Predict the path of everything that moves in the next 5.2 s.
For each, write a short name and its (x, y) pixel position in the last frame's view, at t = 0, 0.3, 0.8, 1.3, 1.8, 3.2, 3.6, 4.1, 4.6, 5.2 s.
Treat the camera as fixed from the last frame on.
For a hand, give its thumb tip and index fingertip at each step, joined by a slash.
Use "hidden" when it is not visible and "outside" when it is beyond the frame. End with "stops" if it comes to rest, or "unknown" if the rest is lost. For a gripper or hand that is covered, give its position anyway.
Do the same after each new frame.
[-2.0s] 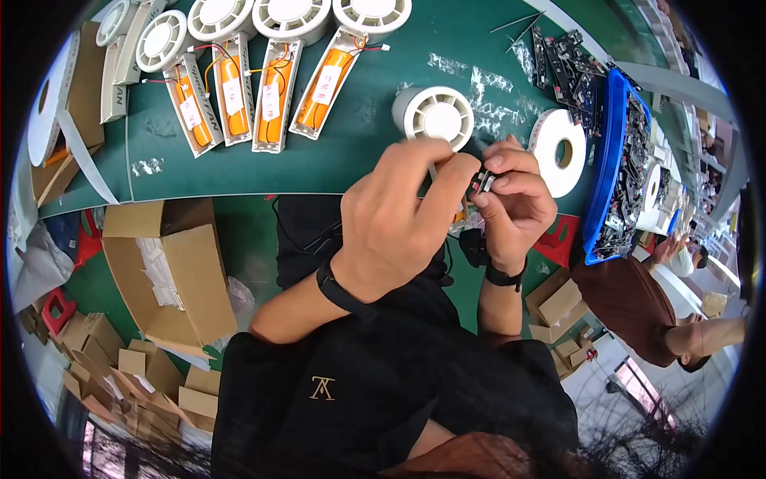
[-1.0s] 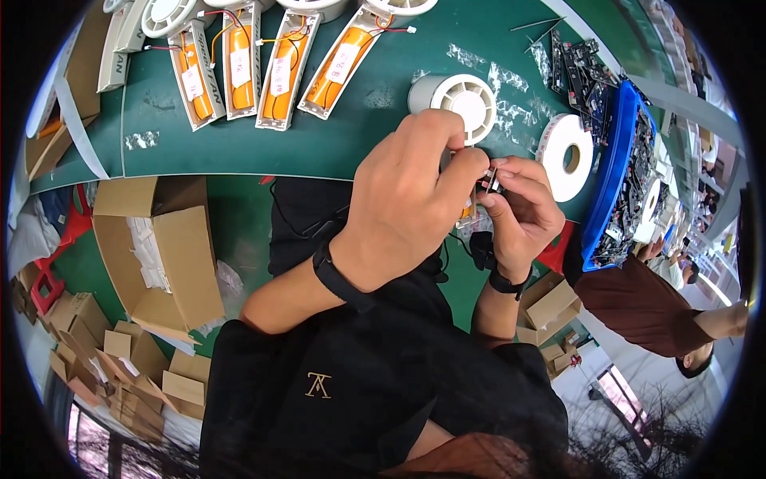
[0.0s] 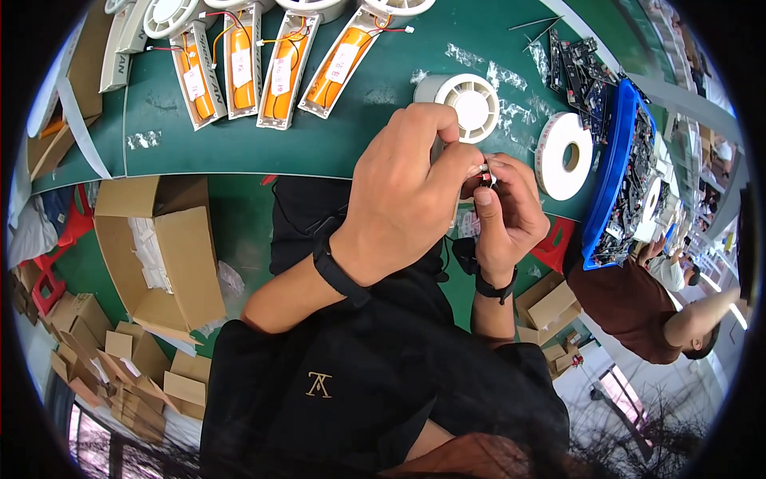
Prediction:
white handheld fan with orange battery: (460, 132) (457, 130) (464, 132) (460, 133) (464, 134) (444, 144) (445, 145) (430, 138) (436, 154) (439, 155)
black circuit board: (487, 178) (487, 174) (477, 175) (480, 171) (478, 173) (485, 188) (520, 160) (461, 195) (473, 180) (487, 163)
left hand: (462, 160)/(469, 157) (465, 161)/(467, 154) (459, 160)/(461, 151) (449, 163)/(465, 152) (451, 165)/(460, 156) (447, 172)/(457, 164) (441, 168)/(453, 151) (432, 160)/(447, 144) (437, 169)/(445, 163) (440, 173)/(454, 163)
right hand: (471, 188)/(485, 163) (477, 184)/(492, 158) (474, 174)/(482, 155) (482, 173)/(485, 153) (479, 172)/(480, 153) (492, 221)/(495, 171) (539, 156)/(531, 120) (475, 247)/(458, 225) (500, 106)/(494, 93) (508, 151)/(485, 159)

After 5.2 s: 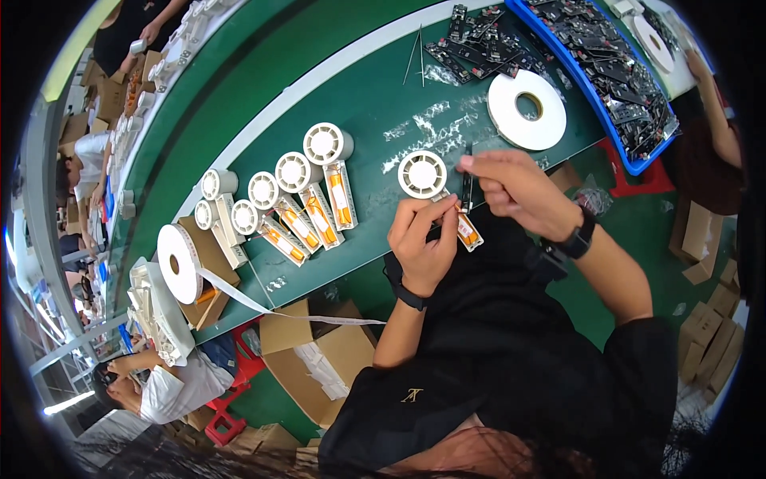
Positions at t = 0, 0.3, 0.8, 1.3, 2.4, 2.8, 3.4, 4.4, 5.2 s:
white handheld fan with orange battery: (439, 198) (432, 196) (438, 195) (440, 199) (444, 197) (433, 193) (428, 189) (413, 165) (328, 2)
black circuit board: (467, 177) (433, 225) (483, 210) (479, 213) (459, 212) (452, 206) (445, 212) (427, 194) (347, 11)
left hand: (452, 207)/(449, 196) (448, 208)/(441, 198) (442, 205)/(384, 184) (452, 210)/(386, 156) (450, 222)/(391, 160) (445, 213)/(389, 161) (430, 212)/(378, 157) (446, 230)/(435, 234) (439, 197)/(422, 188)
right hand: (471, 158)/(466, 175) (453, 233)/(431, 221) (476, 224)/(472, 199) (476, 229)/(473, 191) (474, 235)/(460, 201) (468, 223)/(453, 190) (448, 210)/(439, 196) (431, 201)/(424, 174) (322, 8)/outside

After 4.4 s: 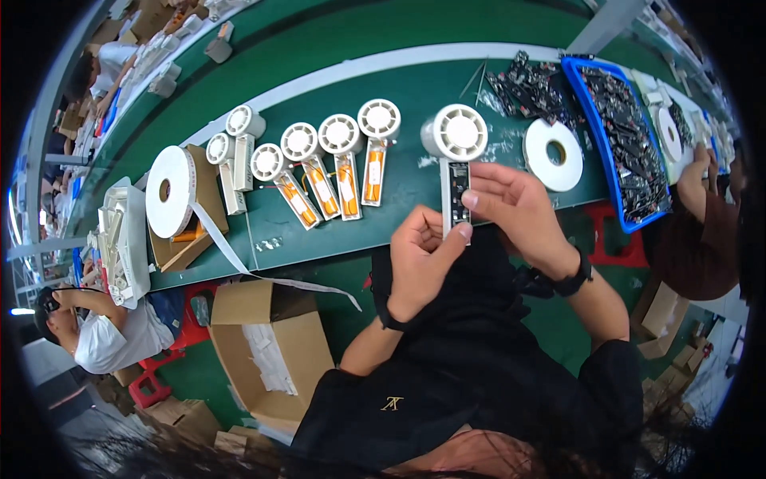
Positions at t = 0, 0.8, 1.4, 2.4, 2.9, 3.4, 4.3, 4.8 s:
white handheld fan with orange battery: (456, 165) (413, 4) (542, 8) stops
black circuit board: (458, 195) (421, 18) (549, 9) stops
left hand: (467, 232)/(454, 234) (463, 203)/(449, 191) (398, 260)/(436, 251) (299, 266)/(367, 285) (373, 225)/(388, 287) (543, 275)/(519, 267) (518, 285)/(509, 255) (498, 284)/(497, 274)
right hand: (466, 200)/(461, 177) (403, 6)/outside (500, 223)/(484, 205) (409, 342)/(403, 316) (429, 332)/(405, 308) (457, 304)/(424, 295) (546, 177)/(552, 169) (502, 278)/(508, 279)

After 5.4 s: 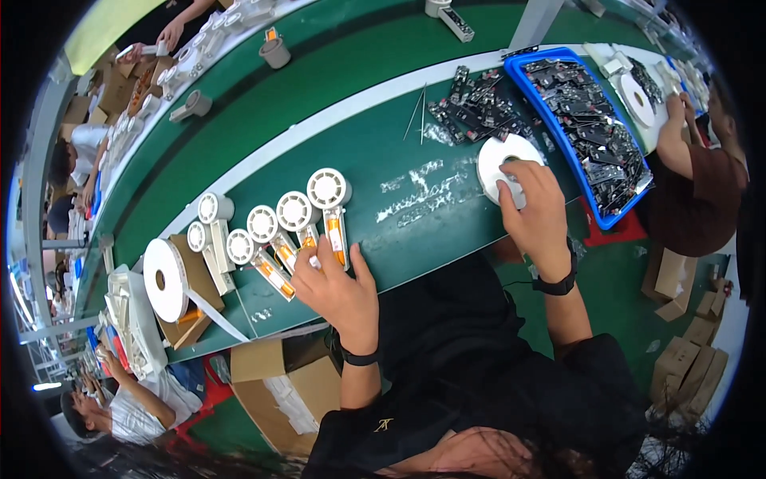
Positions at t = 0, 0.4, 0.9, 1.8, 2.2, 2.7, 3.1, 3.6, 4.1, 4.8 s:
white handheld fan with orange battery: (333, 216) (371, 225) (370, 227) (378, 228) (379, 231) stops
black circuit board: hidden hidden (486, 104) (433, 240) (434, 228) (439, 215) (451, 233) (457, 220) (445, 225) (434, 229)
left hand: (350, 250)/(328, 242) (391, 251)/(369, 252) (389, 244)/(371, 232) (394, 246)/(391, 238) (405, 248)/(398, 240) (406, 243)/(398, 236) (407, 238)/(397, 232) (401, 248)/(380, 242) (387, 231)/(374, 224) (409, 238)/(401, 230)
right hand: (505, 184)/(505, 170) (508, 164)/(512, 151) (487, 113)/(498, 104) (433, 225)/(414, 218) (441, 219)/(415, 204) (456, 223)/(451, 213) (442, 238)/(439, 222) (451, 223)/(447, 204) (444, 203)/(420, 219) (433, 226)/(418, 213)

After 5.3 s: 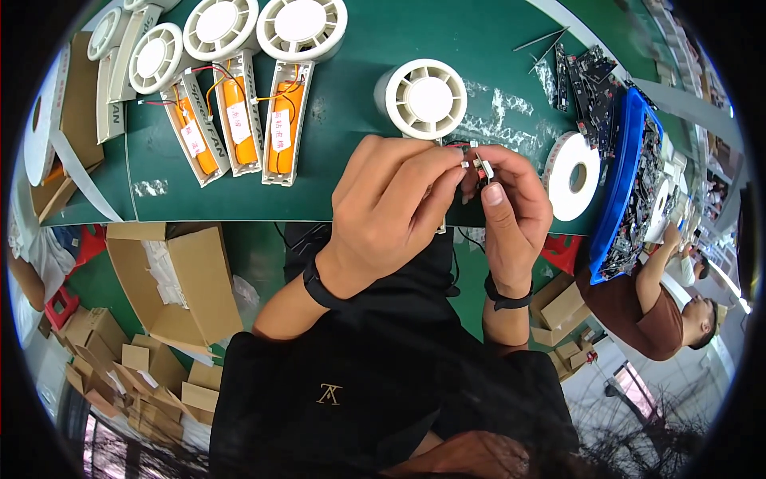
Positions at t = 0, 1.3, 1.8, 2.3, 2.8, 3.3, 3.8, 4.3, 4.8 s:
white handheld fan with orange battery: (425, 134) (428, 128) (430, 129) (429, 129) (426, 130) (425, 130) (426, 130) (419, 120) (419, 125)
black circuit board: (482, 175) (473, 175) (474, 172) (471, 172) (467, 177) (467, 174) (462, 174) (471, 176) (477, 176)
left hand: (443, 165)/(451, 157) (447, 168)/(449, 159) (441, 163)/(443, 152) (437, 155)/(439, 148) (434, 152)/(434, 146) (440, 163)/(443, 146) (438, 155)/(437, 146) (446, 145)/(454, 126) (436, 159)/(437, 142)
right hand: (486, 186)/(475, 147) (464, 192)/(469, 153) (483, 178)/(466, 146) (475, 175)/(464, 148) (467, 178)/(459, 152) (479, 171)/(464, 146) (465, 174)/(457, 148) (481, 163)/(470, 137) (482, 165)/(476, 138)

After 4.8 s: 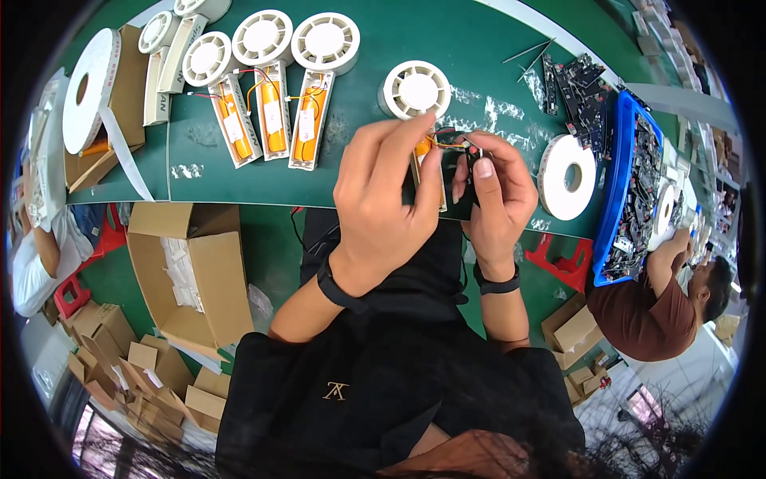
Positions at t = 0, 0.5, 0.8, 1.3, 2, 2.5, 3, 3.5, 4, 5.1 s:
black circuit board: (474, 171) (484, 138) (468, 110) (478, 165) (471, 151) (475, 156) (469, 155) (467, 156) (463, 158) (466, 169)
left hand: (437, 155)/(436, 139) (434, 163)/(440, 131) (445, 149)/(459, 128) (438, 147)/(439, 138) (450, 159)/(451, 147) (451, 159)/(452, 151) (456, 166)/(449, 155) (451, 166)/(449, 157) (447, 159)/(448, 150) (444, 163)/(446, 156)
right hand: (478, 161)/(472, 138) (467, 132)/(462, 100) (473, 107)/(458, 89) (484, 149)/(474, 124) (471, 166)/(474, 136) (478, 166)/(473, 149) (473, 164)/(469, 145) (475, 163)/(468, 141) (473, 165)/(464, 141) (469, 167)/(463, 151)

